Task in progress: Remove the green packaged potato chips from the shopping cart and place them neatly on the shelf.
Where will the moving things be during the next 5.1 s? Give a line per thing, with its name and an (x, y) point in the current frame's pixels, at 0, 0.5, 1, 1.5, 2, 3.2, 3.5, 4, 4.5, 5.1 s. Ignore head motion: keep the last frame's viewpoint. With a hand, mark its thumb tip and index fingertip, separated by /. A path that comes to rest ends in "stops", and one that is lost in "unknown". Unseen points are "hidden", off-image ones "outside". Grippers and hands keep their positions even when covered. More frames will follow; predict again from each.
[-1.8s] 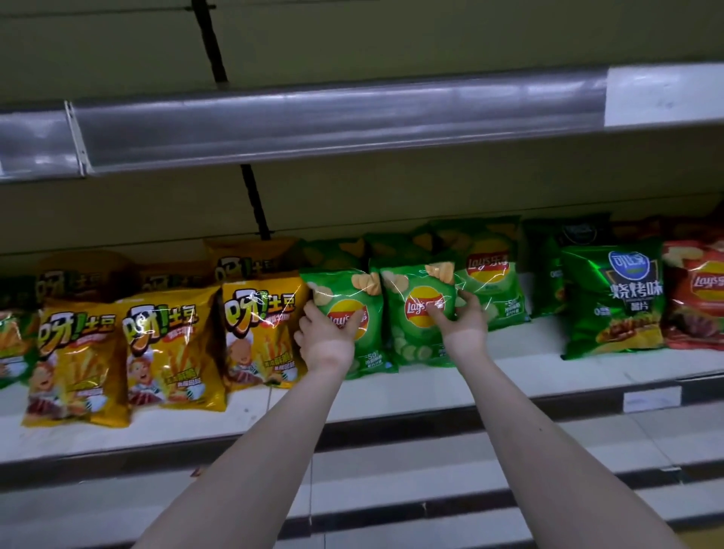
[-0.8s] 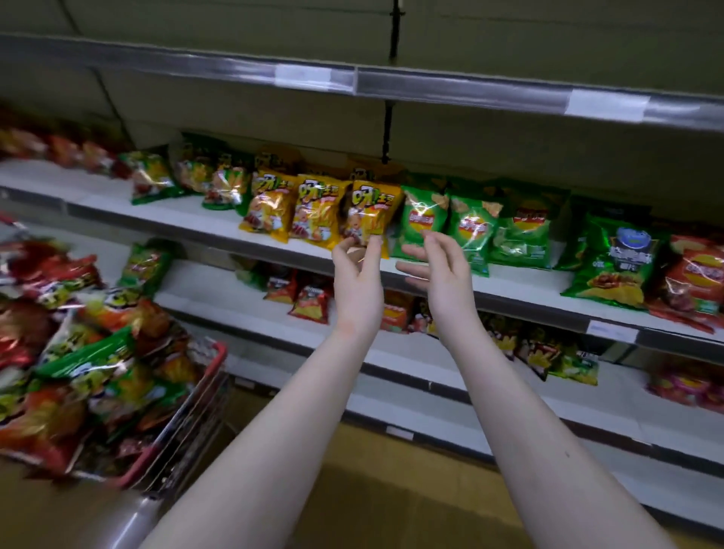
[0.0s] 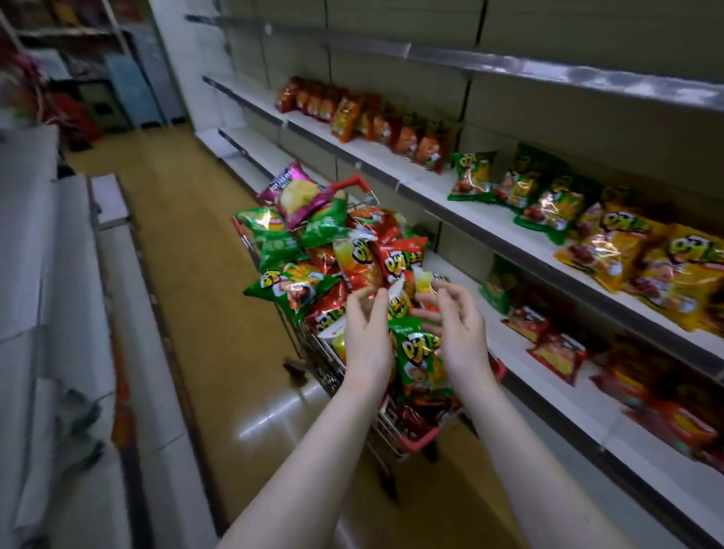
green Lay's chip bag: (269, 235) (269, 235) (269, 235) (269, 235) (269, 233) (263, 210) (267, 207) (327, 214) (490, 279) outside
green Lay's chip bag: (324, 223) (324, 223) (324, 223) (324, 223) (323, 224) (351, 183) (350, 186) (402, 213) (586, 317) outside
left hand: (383, 286)/(380, 283) (350, 244)/(353, 241) (312, 220)/(316, 220) (241, 207)/(231, 207) (271, 216)/(248, 229) (261, 187)/(238, 200) (264, 178)/(250, 195) (328, 197)/(325, 195) (493, 249)/(487, 236) outside
right hand: (440, 288)/(429, 283) (385, 233)/(375, 229) (357, 217)/(350, 214) (296, 198)/(304, 193) (325, 200)/(346, 202) (346, 175)/(381, 182) (344, 181)/(380, 188) (397, 206)/(437, 219) (577, 301)/(650, 330) outside

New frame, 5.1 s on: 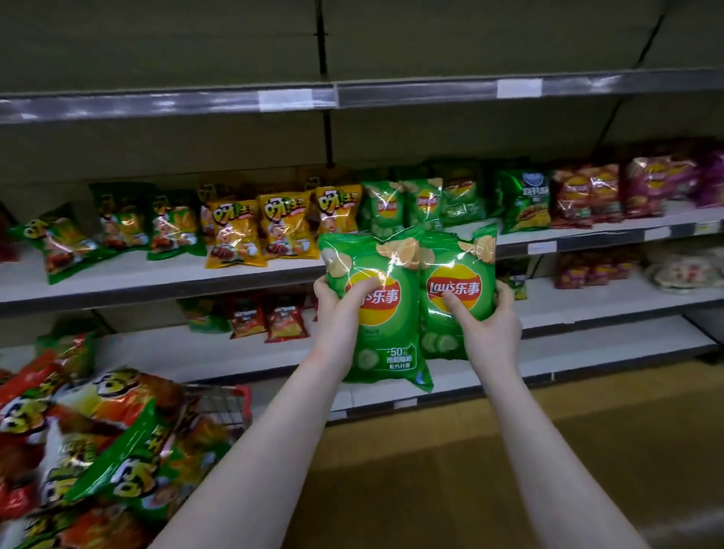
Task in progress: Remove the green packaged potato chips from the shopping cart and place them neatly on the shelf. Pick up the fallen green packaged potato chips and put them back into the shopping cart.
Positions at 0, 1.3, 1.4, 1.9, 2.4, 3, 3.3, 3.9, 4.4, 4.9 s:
green Lay's chip bag: (379, 309) (435, 207) (438, 211) (441, 209) (458, 195) hidden hidden hidden hidden hidden
green Lay's chip bag: (457, 293) (476, 195) (473, 197) (475, 197) (495, 177) hidden hidden hidden hidden hidden
left hand: (377, 275)/(342, 271) (441, 204)/(414, 201) (440, 207)/(413, 200) (442, 204)/(412, 199) (424, 173)/(409, 168) (94, 447)/(62, 441) outside outside outside outside
right hand: (447, 290)/(481, 278) (472, 196)/(484, 195) (471, 199)/(480, 198) (477, 199)/(491, 192) (445, 167)/(438, 162) (189, 368)/(163, 363) outside outside outside outside

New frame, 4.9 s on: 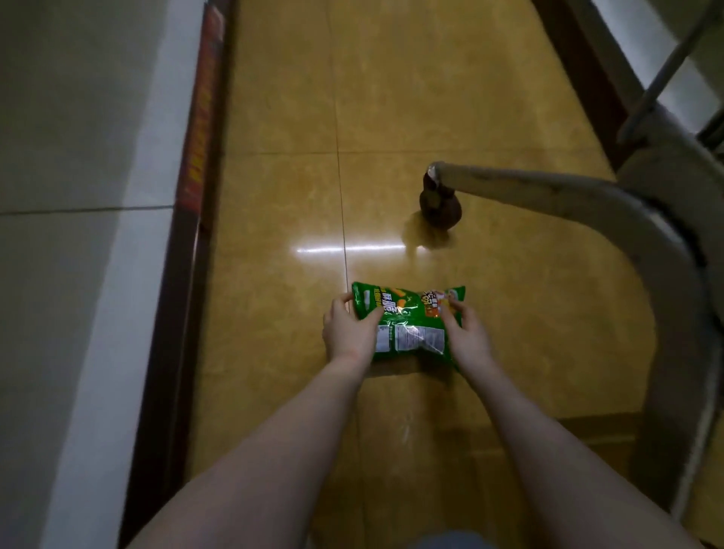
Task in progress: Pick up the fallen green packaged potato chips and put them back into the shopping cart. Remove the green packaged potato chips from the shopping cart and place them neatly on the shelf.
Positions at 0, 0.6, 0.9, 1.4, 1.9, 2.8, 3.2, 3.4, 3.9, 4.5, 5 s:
green Ya! Tudou snack bag: (407, 321) (379, 298) (329, 4) hidden hidden hidden hidden hidden hidden hidden hidden
left hand: (382, 306)/(356, 293) (364, 296)/(318, 282) unknown
right hand: (438, 305)/(443, 300) (421, 299)/(425, 273) (571, 40)/outside unknown

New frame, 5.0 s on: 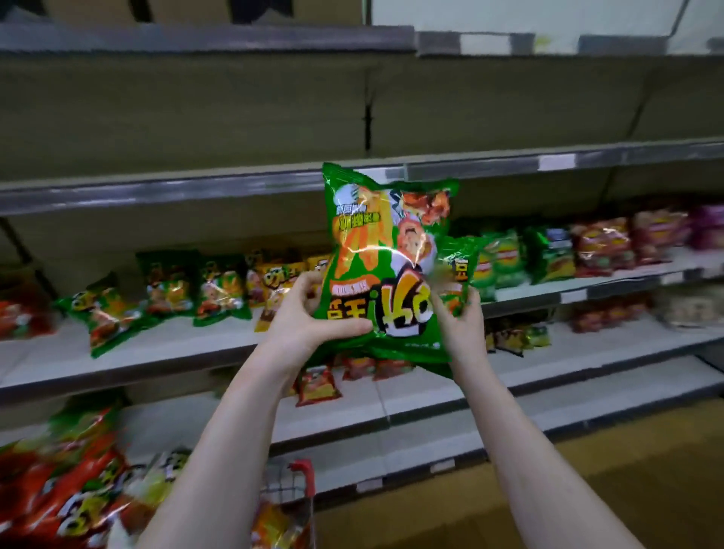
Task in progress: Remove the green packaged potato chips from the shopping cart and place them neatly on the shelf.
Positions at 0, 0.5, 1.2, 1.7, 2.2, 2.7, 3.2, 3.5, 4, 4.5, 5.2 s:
green Ya! Tudou snack bag: (387, 266) (538, 291) (482, 363) (293, 401) (168, 424) (159, 330) (172, 312) (178, 308) (178, 308) (170, 297) (169, 300)
green Ya! Tudou snack bag: (455, 289) (627, 305) (550, 314) (341, 340) (229, 368) (230, 302) (228, 309) (231, 312) (234, 311) (227, 307) (227, 306)
left hand: (378, 335)/(342, 277) (566, 311)/(512, 261) (521, 315)/(499, 286) (295, 329)/(280, 295) (135, 362)/(124, 329) (146, 289)/(144, 271) (152, 288)/(159, 273) (156, 297)/(150, 265) (179, 307)/(154, 290) (176, 298)/(154, 284) (93, 388)/(78, 378)
right hand: (421, 283)/(451, 277) (618, 297)/(623, 281) (553, 300)/(565, 276) (307, 368)/(327, 315) (180, 374)/(212, 335) (211, 292)/(240, 278) (219, 299)/(232, 293) (219, 301)/(244, 297) (223, 308)/(252, 282) (212, 302)/(227, 286) (168, 386)/(163, 374)

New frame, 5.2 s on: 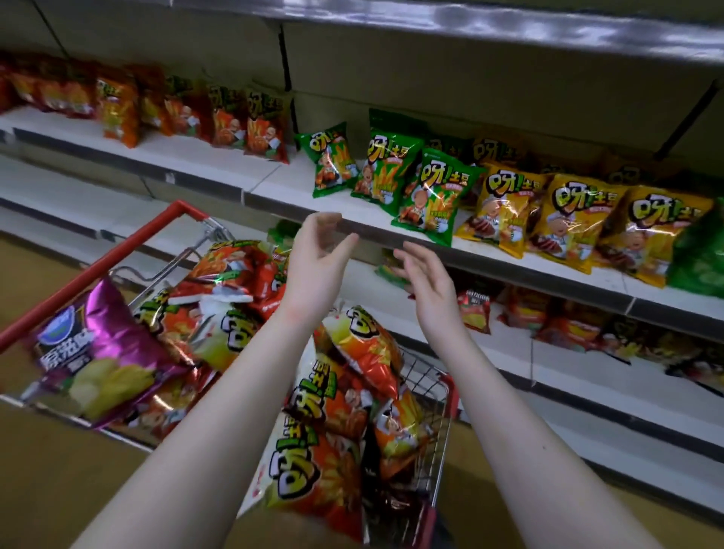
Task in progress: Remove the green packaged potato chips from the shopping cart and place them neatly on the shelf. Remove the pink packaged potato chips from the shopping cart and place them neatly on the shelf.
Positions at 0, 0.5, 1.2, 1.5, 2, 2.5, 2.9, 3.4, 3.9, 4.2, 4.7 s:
pink Copico chip bag: (96, 357) (96, 357) (96, 357) (96, 357) (99, 349) (118, 331) (282, 272) outside outside hidden hidden
left hand: (353, 230)/(341, 214) (225, 311)/(222, 297) (184, 308)/(167, 303) (191, 310)/(150, 317) (133, 341)/(33, 369) (151, 330)/(46, 339) (259, 284)/(232, 254) outside outside unknown
right hand: (406, 258)/(400, 244) (301, 320)/(294, 313) (278, 310)/(274, 304) (271, 309)/(266, 304) (241, 321)/(234, 315) (165, 317)/(175, 301) (295, 276)/(312, 258) outside unknown

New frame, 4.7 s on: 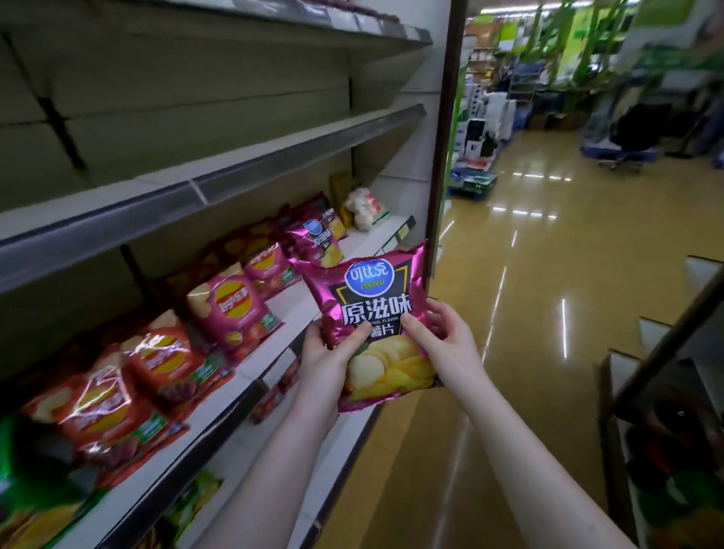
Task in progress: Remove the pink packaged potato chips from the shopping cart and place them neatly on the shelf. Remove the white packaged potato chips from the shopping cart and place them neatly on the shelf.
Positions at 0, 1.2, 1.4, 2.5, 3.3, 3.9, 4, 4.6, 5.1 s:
pink Copico chip bag: (371, 326) (364, 205) (355, 211) (374, 193) hidden hidden hidden hidden hidden
left hand: (375, 324)/(349, 310) (356, 220)/(350, 218) (354, 223)/(346, 224) (339, 203)/(326, 200) outside unknown
right hand: (401, 315)/(411, 299) (369, 203)/(371, 199) (359, 211)/(359, 210) (334, 201)/(329, 195) outside unknown

